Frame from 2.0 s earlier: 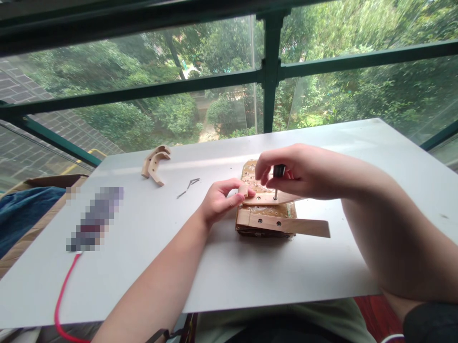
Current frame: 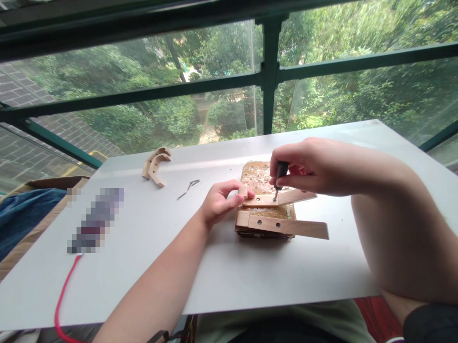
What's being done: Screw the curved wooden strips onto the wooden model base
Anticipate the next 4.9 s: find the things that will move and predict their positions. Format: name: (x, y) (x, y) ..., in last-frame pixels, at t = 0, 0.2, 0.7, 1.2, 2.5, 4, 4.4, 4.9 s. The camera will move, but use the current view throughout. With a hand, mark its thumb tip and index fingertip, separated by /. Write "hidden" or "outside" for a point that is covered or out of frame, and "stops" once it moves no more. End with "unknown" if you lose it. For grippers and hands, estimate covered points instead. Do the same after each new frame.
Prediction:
right hand: (285, 181)/(283, 181) (274, 185)/(290, 177) (274, 179)/(265, 176) (288, 182)/(285, 183) (286, 188)/(270, 186) (272, 190)/(271, 192) (284, 182)/(274, 183) (276, 185)/(294, 174)

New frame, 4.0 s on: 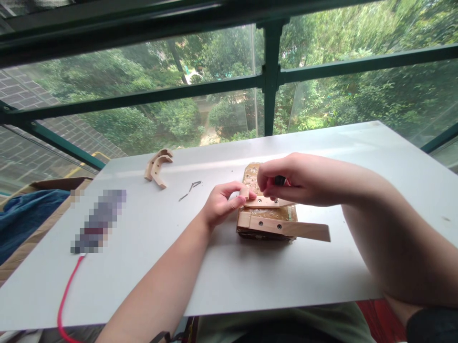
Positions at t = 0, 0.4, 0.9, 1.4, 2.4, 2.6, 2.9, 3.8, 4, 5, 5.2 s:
right hand: (273, 192)/(272, 194) (285, 184)/(274, 185) (276, 187)/(294, 176) (272, 189)/(272, 189) (275, 187)/(292, 176) (276, 182)/(285, 178) (271, 192)/(268, 189) (275, 192)/(294, 181) (273, 185)/(295, 173) (280, 190)/(280, 189) (271, 193)/(292, 179)

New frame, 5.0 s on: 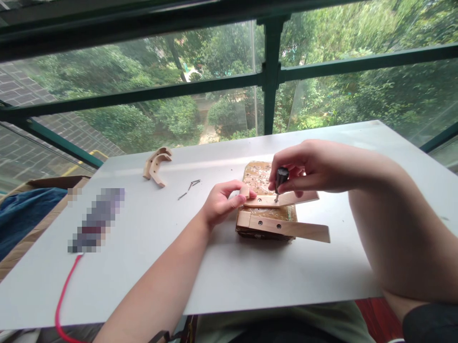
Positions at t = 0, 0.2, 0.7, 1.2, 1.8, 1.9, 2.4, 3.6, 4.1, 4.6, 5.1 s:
right hand: (281, 189)/(281, 188) (272, 192)/(293, 177) (282, 186)/(266, 186) (280, 187)/(280, 188) (265, 193)/(269, 192) (267, 196)/(260, 191) (278, 195)/(274, 195) (280, 189)/(277, 188) (270, 195)/(292, 176) (279, 188)/(265, 187) (274, 188)/(279, 182)

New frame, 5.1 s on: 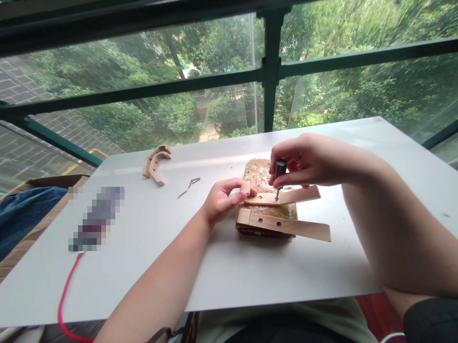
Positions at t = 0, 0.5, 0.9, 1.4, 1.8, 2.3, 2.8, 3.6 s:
black-handled screwdriver: (280, 173) (278, 170) (274, 174) (273, 168) (288, 138) (317, 182) (319, 189) (322, 216)
wooden model base with attached strips: (267, 203) (267, 203) (267, 202) (267, 202) (265, 202) (269, 210) (265, 226) (267, 222)
left hand: (248, 193)/(251, 196) (248, 194)/(250, 196) (248, 193)/(251, 196) (248, 194)/(251, 196) (247, 194)/(252, 194) (252, 193)/(256, 193) (232, 199)/(244, 191) (237, 221)/(243, 189)
right hand: (275, 186)/(280, 179) (270, 181)/(276, 177) (275, 186)/(275, 182) (266, 177)/(283, 166) (278, 156)/(290, 149) (303, 185)/(309, 192) (289, 193)/(303, 190) (318, 203)/(304, 193)

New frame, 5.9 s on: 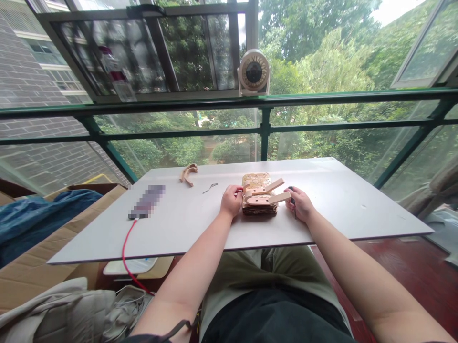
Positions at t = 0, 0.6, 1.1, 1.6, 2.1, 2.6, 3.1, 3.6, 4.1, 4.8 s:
curved wooden strip: (186, 176) (186, 176) (186, 176) (186, 176) (186, 176) (200, 174) (214, 179) (217, 181) (217, 180) (220, 176)
left hand: (240, 192)/(244, 190) (205, 192)/(203, 185) (198, 190)/(194, 184) (200, 188)/(192, 184) (200, 188)/(192, 184) (198, 181)/(191, 170) (206, 184)/(200, 172) (207, 189)/(203, 179) (205, 188)/(203, 182) (219, 188)/(218, 184)

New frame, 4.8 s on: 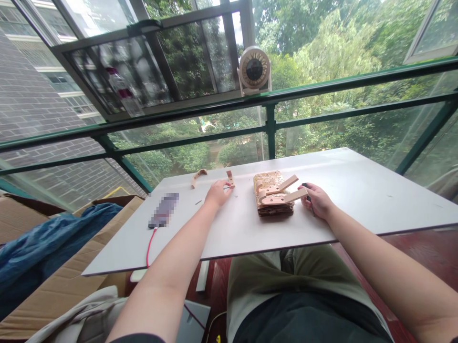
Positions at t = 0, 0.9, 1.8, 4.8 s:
curved wooden strip: (230, 178) (231, 180) (231, 180) (272, 181)
small metal screw: (198, 202) (212, 199) (218, 198) hidden
left hand: (231, 190)/(229, 186) (210, 201)/(207, 197) (215, 201)/(214, 197) (264, 182)/(262, 182)

